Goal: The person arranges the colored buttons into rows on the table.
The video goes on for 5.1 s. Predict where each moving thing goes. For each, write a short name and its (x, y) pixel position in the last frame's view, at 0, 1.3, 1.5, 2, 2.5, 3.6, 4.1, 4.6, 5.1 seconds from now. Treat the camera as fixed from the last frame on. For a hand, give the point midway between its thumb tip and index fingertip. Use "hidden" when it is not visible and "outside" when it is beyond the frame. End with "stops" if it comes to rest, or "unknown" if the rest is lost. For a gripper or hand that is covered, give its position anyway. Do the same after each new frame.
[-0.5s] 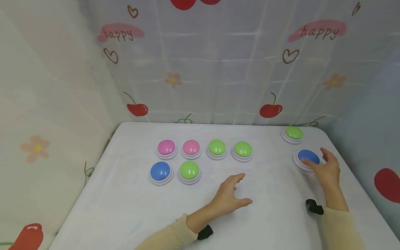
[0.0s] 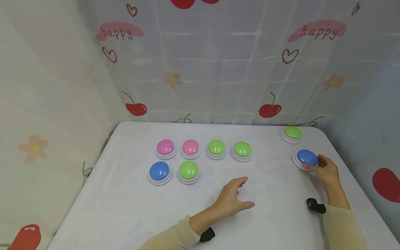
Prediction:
blue button with white base: (306, 160) (275, 158) (256, 162) (227, 169) (218, 172) stops
left hand: (253, 191) (236, 170) (233, 165) (223, 168) (215, 172) (226, 175) (250, 200) stops
right hand: (315, 159) (282, 157) (262, 161) (232, 168) (223, 171) (242, 161) (298, 130) (298, 134) (298, 135)

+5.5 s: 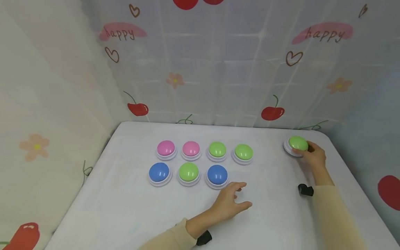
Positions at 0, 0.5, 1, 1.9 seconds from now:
green button with white base: (297, 146) (278, 165) (257, 174) (248, 178)
left hand: (251, 193) (261, 170) (254, 172) (249, 177)
right hand: (303, 145) (284, 164) (261, 172) (253, 176)

